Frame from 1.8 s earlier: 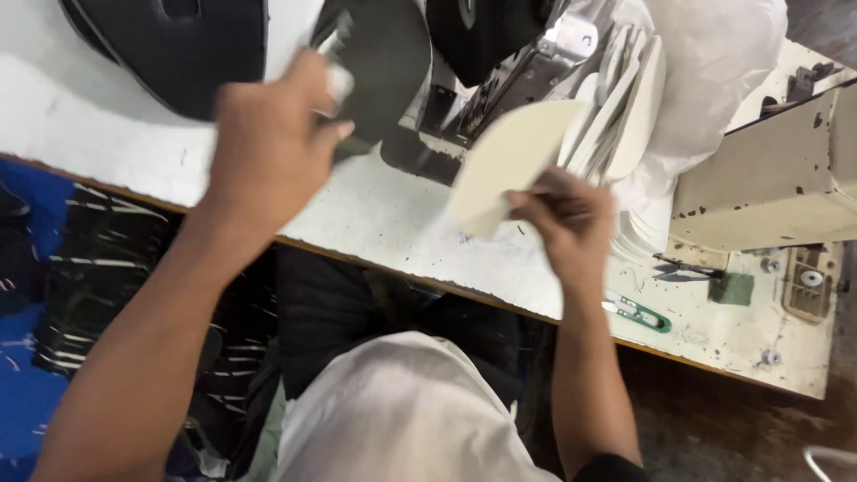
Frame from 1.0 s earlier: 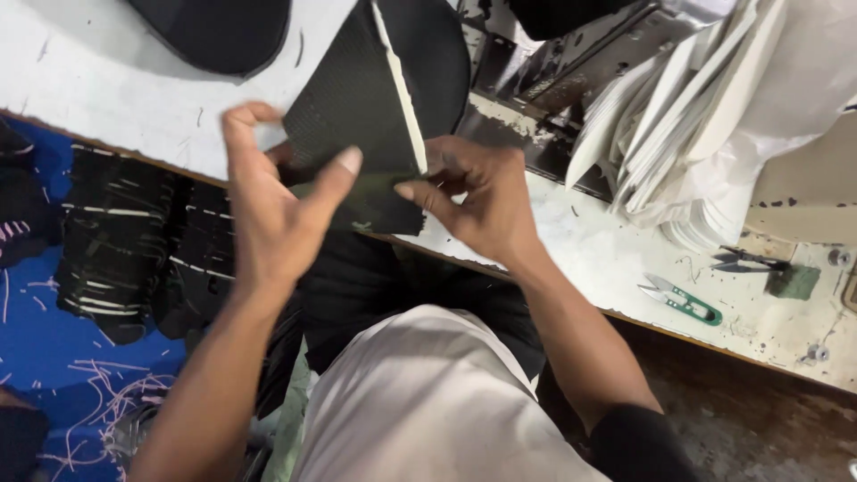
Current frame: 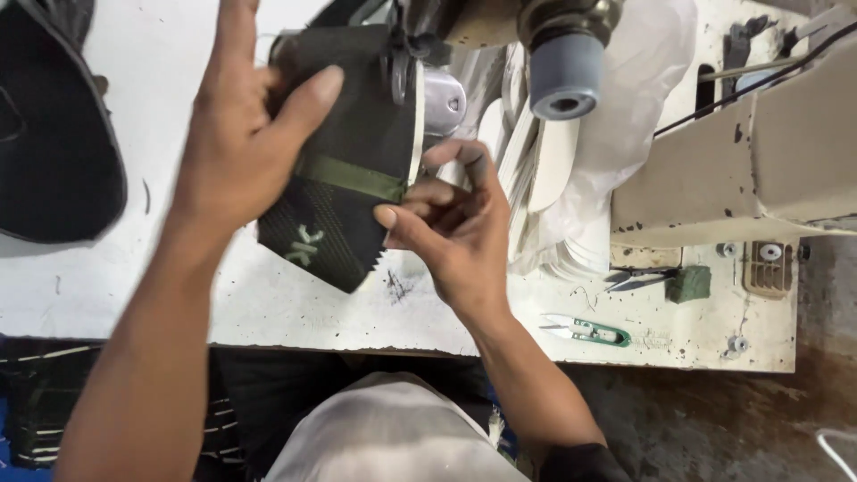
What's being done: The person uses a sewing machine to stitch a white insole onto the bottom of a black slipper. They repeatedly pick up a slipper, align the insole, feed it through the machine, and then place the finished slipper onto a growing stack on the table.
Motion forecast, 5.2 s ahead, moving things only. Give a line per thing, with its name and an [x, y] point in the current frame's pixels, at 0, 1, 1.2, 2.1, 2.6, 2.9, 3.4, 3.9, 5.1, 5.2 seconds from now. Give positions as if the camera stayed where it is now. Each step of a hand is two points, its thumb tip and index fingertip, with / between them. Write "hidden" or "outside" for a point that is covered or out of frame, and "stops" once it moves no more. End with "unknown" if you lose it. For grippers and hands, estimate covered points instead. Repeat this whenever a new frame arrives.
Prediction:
black shoe upper with green strap: [345, 154] [357, 62] [353, 68] [355, 28] stops
black shoe upper with green strap: [54, 141] [54, 141] [54, 141] [54, 141] [61, 145] [250, 201] [240, 184] [219, 271] [397, 196] [407, 197]
white half-moon insole piece: hidden hidden hidden [582, 87] [598, 92] [626, 93] [497, 235] [210, 271] hidden hidden
left hand: [330, 92]/outside [362, 20]/outside [369, 6]/outside outside outside [231, 305]/[212, 310] [200, 269]/[164, 249] [168, 338]/[154, 313] [392, 165]/[381, 101] [404, 154]/[398, 92]

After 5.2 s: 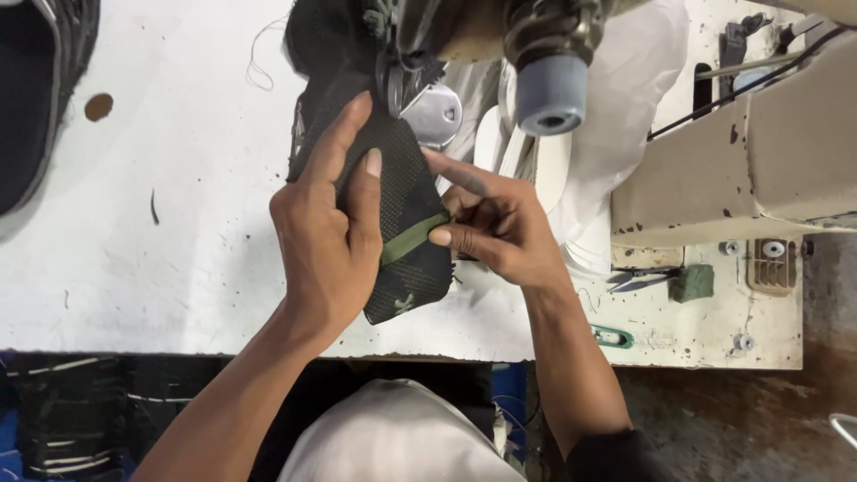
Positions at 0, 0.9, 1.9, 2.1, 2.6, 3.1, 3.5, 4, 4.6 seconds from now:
black shoe upper with green strap: [382, 201] [320, 152] [349, 59] [366, 61] [352, 46] stops
black shoe upper with green strap: [29, 107] [29, 107] [29, 107] [29, 107] [29, 107] outside outside outside [195, 185]
white half-moon insole piece: hidden hidden hidden hidden hidden [516, 124] [565, 100] [623, 131] [554, 218]
left hand: [367, 158]/[357, 101] [319, 211]/[317, 128] [354, 7]/outside [374, 4]/outside outside outside outside outside [202, 259]/[194, 243]
right hand: [432, 239]/[429, 155] [368, 193]/[416, 162] outside [849, 245]/outside [534, 140]/[567, 103] [526, 171]/[520, 130] [549, 129]/[582, 93] [625, 144]/[642, 122] [560, 239]/[572, 219]

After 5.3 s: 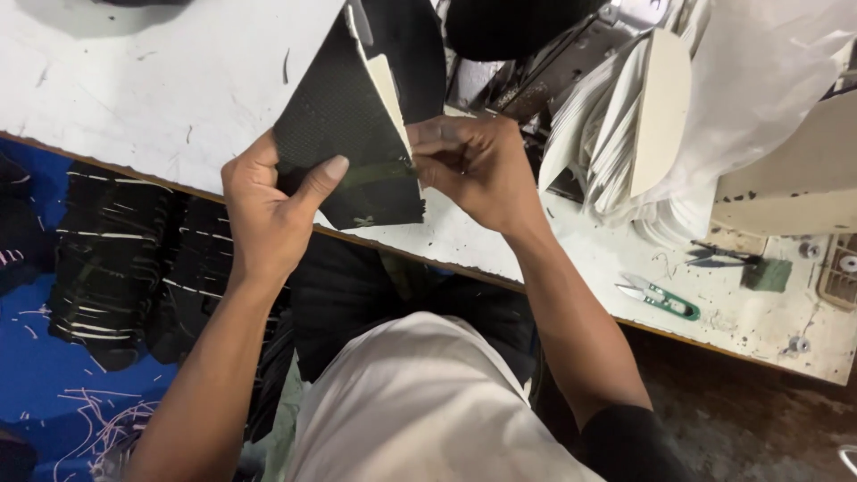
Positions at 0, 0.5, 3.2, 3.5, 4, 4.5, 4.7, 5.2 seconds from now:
black shoe upper with green strap: [359, 127] [409, 111] outside outside stops
black shoe upper with green strap: outside outside outside outside outside [304, 30] [360, 85] [386, 90]
white half-moon insole piece: [388, 100] [467, 78] hidden hidden hidden hidden hidden hidden
white half-moon insole piece: [662, 107] [662, 107] [662, 107] [662, 107] [662, 107] [688, 65] [681, 68] [779, 137]
left hand: [345, 159]/[333, 133] [418, 85]/[383, 2] outside outside outside unknown
right hand: [411, 161]/[399, 139] [451, 167]/[471, 94] unknown

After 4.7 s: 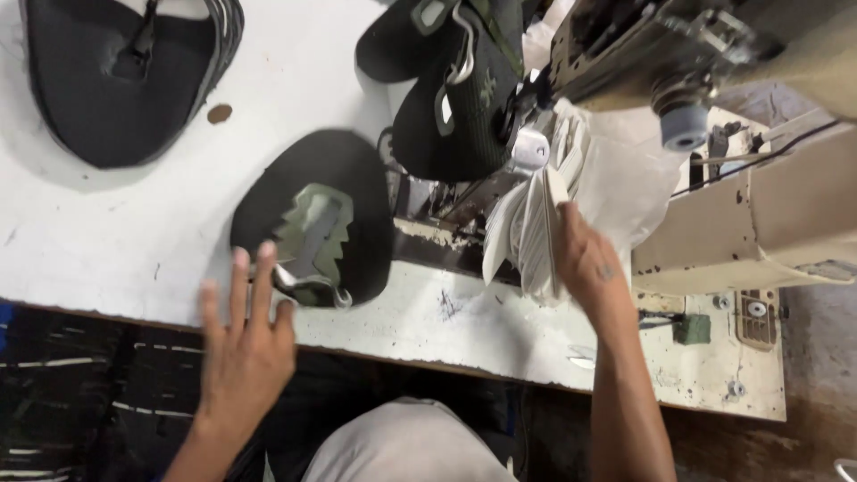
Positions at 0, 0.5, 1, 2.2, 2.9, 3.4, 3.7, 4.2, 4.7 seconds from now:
black shoe upper with green strap: [315, 221] [343, 236] [302, 260] [473, 214] [446, 170] [464, 135] [466, 118] [465, 128] [439, 142]
black shoe upper with green strap: [120, 74] [120, 74] [120, 74] [120, 74] [120, 74] [120, 74] [120, 74] [120, 74] [127, 128]
stack of black shoe uppers: [127, 74] [127, 74] [127, 74] [127, 74] [127, 74] [127, 74] [127, 74] [127, 74] [131, 129]
white half-moon insole piece: [557, 201] [635, 241] [386, 265] hidden hidden hidden hidden hidden hidden
left hand: [284, 309]/[267, 300] [316, 299]/[324, 290] [298, 314]/[286, 294] [494, 194]/[485, 150] [470, 172]/[452, 69] [482, 130]/[489, 66] [483, 91]/[469, 34] [469, 72]/[443, 43] unknown
right hand: [565, 227]/[567, 215] [637, 238]/[649, 224] [398, 274]/[398, 249] [510, 255]/[517, 195] [485, 204]/[520, 182] [509, 193]/[538, 177] [832, 265]/outside [854, 303]/outside [527, 268]/[547, 239]

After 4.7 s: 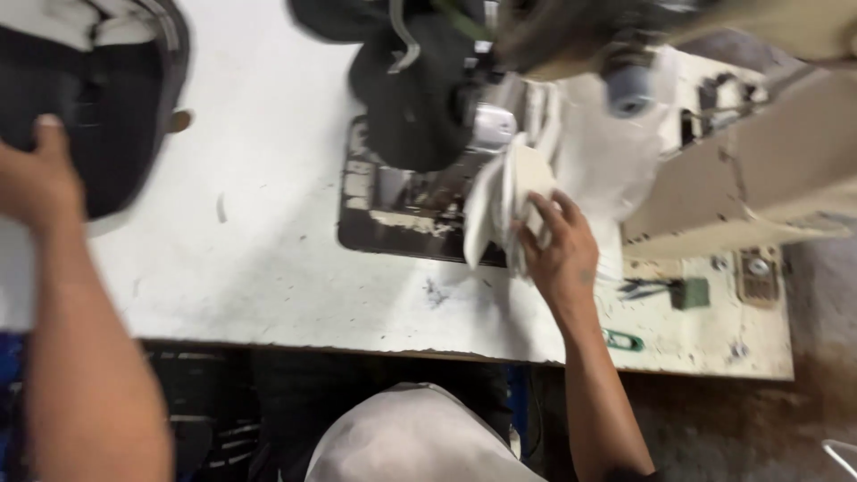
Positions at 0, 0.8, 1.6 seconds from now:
black shoe upper with green strap: [112, 119] [115, 162] [306, 188]
stack of black shoe uppers: [170, 105] [97, 193] [109, 230]
white half-moon insole piece: [533, 181] [592, 170] [532, 268]
right hand: [515, 228]/[534, 197] [575, 206]/[585, 196] [541, 292]/[548, 265]

